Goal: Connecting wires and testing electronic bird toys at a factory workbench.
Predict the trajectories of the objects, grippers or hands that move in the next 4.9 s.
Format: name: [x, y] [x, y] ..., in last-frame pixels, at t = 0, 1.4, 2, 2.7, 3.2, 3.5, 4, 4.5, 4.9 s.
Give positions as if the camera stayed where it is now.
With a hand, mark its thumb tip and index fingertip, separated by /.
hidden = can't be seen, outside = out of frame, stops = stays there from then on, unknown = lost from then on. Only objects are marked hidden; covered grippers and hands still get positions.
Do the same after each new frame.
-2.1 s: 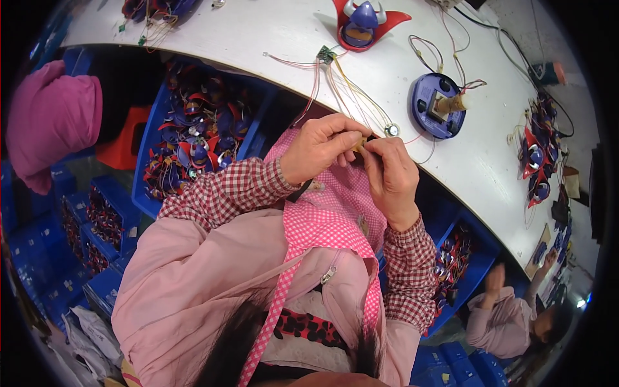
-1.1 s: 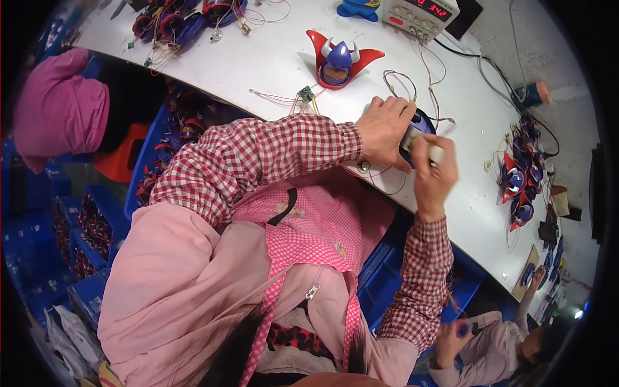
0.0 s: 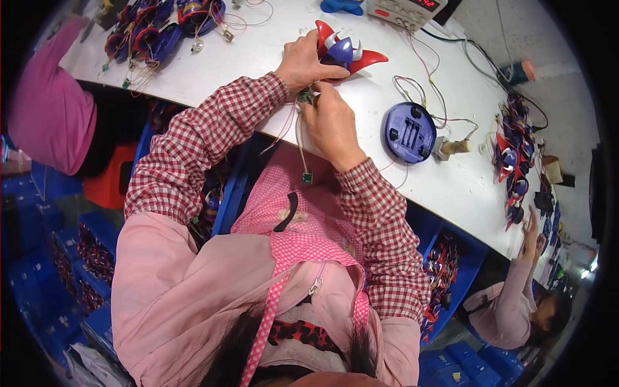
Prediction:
purple horned toy head with red cape: [340, 53] [337, 50] outside hidden hidden hidden hidden hidden hidden
round purple battery base: [410, 133] [358, 92] hidden hidden hidden hidden hidden hidden hidden
small green circuit board with wire harness: [307, 97] [380, 62] hidden hidden hidden hidden hidden hidden hidden
purple horned toy head with red cape: [507, 157] [507, 157] [507, 157] [507, 157] [506, 153] [499, 160] [580, 193] [432, 132] [326, 70]
round purple battery base: hidden hidden hidden hidden [504, 167] [498, 175] [517, 223] [460, 215] [403, 144]
small green circuit board with wire harness: hidden hidden hidden hidden hidden hidden [559, 226] [429, 239] [313, 117]
left hand: [346, 75]/[322, 44] [343, 70]/[342, 30] outside [454, 58]/[459, 42] [496, 173]/[500, 133] [487, 167]/[488, 140] [575, 198]/[579, 151] [365, 115]/[435, 83] [299, 66]/[339, 54]
right hand: [304, 104]/[319, 90] [384, 76]/[396, 63] [346, 124]/[356, 112] [512, 180]/[505, 180] [501, 167]/[498, 166] [500, 178]/[498, 176] [514, 232]/[513, 227] [470, 219]/[465, 211] [419, 151]/[413, 150]

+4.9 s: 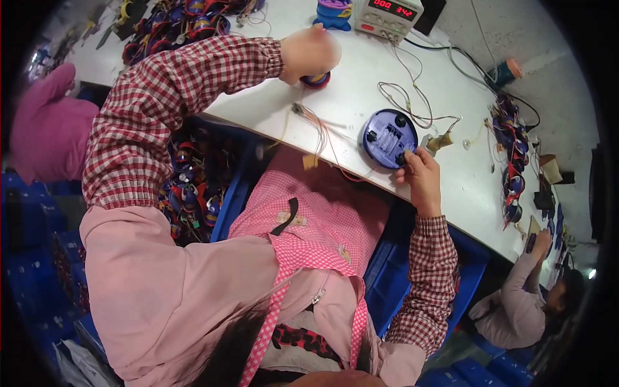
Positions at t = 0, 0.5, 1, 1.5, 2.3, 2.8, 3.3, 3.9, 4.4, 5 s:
beige wired battery test plug: [438, 143] [437, 143] [408, 132] [393, 140] stops
purple horned toy head with red cape: [315, 74] [309, 62] stops
small green circuit board with wire harness: [301, 111] [308, 149] [308, 149] [308, 149] [288, 106] [287, 107] [288, 105] [287, 108] [288, 109] [284, 106]
left hand: [292, 73]/[328, 61] [354, 105]/[360, 79] [377, 119]/[371, 107] [374, 117]/[373, 106] [276, 160]/[276, 156] [290, 109]/[293, 95] [289, 113]/[287, 102] [272, 160]/[261, 133] [281, 162]/[277, 154] [263, 166]/[268, 161]
right hand: [408, 149]/[402, 149] [446, 134]/[455, 132] [407, 131]/[415, 127] [391, 135]/[403, 135] [315, 174]/[308, 165] [322, 168]/[314, 164] [325, 168]/[315, 166] [321, 166]/[312, 165] [320, 166]/[311, 165] [285, 142]/[297, 120]

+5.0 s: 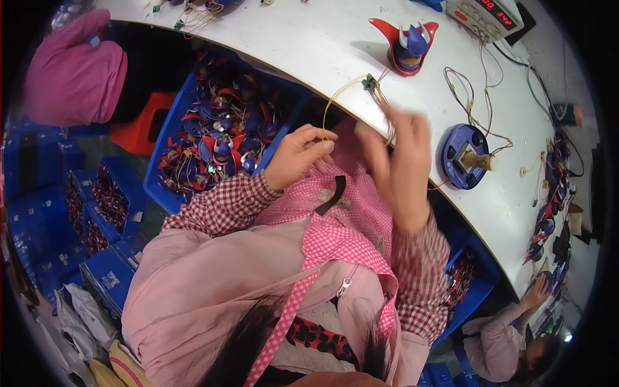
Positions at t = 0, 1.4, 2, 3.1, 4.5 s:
left hand: [330, 143]/[336, 138] [354, 147]/[358, 147] [358, 150]/[360, 156] unknown
right hand: [369, 130]/[386, 110] [389, 82]/[399, 69] [360, 187]/[367, 179] [379, 171]/[387, 168] [379, 169]/[384, 166]

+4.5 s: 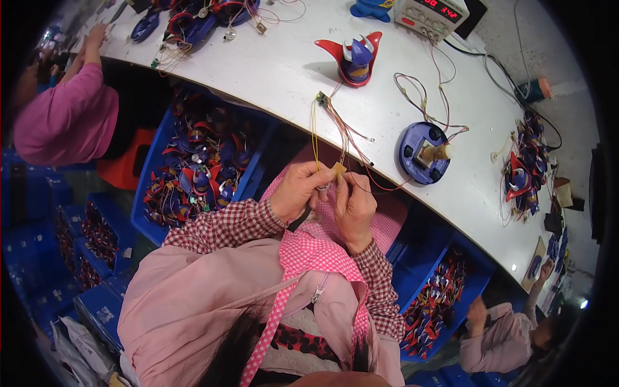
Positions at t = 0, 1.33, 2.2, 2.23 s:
beige wired battery test plug: [433, 154] [474, 163] [467, 151] [467, 151]
purple horned toy head with red cape: [357, 61] [357, 61] [364, 48] [369, 50]
small green circuit board with wire harness: [324, 101] [350, 137] [378, 103] [391, 105]
left hand: [330, 170]/[333, 179] [360, 149]/[354, 115] [379, 73]/[377, 61] [381, 68]/[380, 59]
right hand: [341, 178]/[345, 174] [482, 154]/[479, 155] [375, 102]/[376, 101] [393, 104]/[391, 105]

